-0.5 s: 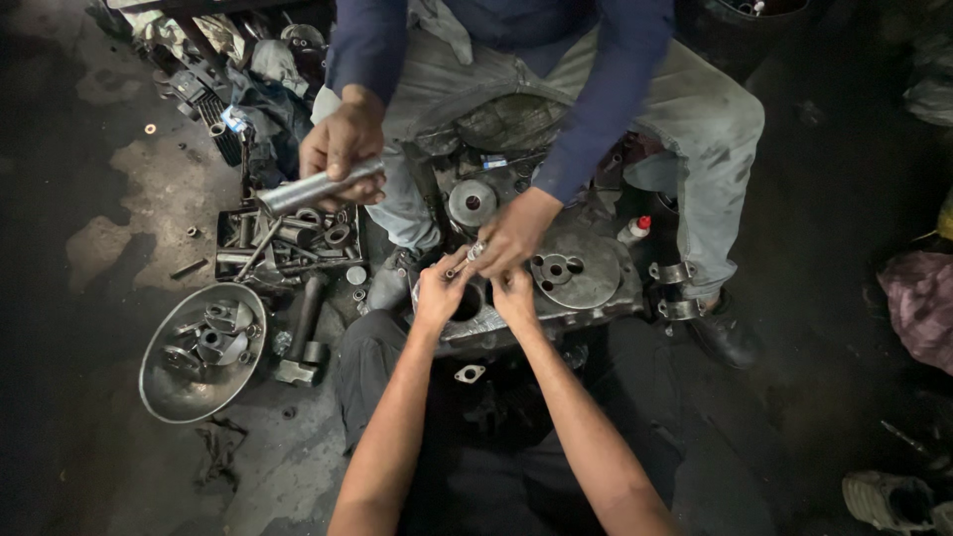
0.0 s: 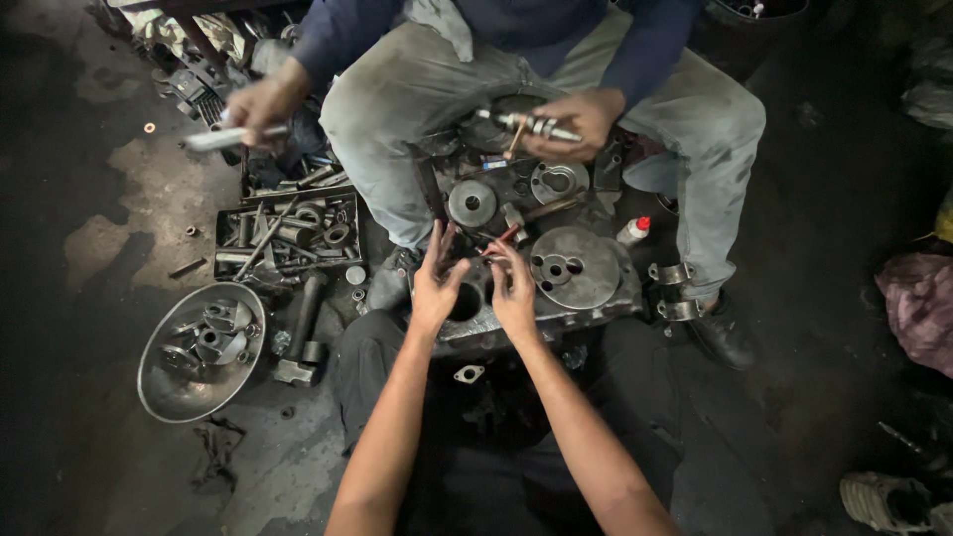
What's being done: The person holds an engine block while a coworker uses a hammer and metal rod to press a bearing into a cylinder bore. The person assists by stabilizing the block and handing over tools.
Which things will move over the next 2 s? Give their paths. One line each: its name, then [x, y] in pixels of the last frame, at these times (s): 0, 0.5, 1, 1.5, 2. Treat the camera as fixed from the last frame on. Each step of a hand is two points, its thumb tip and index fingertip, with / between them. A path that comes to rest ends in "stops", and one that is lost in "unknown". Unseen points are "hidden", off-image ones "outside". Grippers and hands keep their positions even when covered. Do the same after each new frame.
left hand: [467, 264]/[434, 220] [468, 260]/[463, 245] stops
right hand: [494, 263]/[499, 238] [481, 271]/[479, 260] [479, 276]/[477, 265] stops

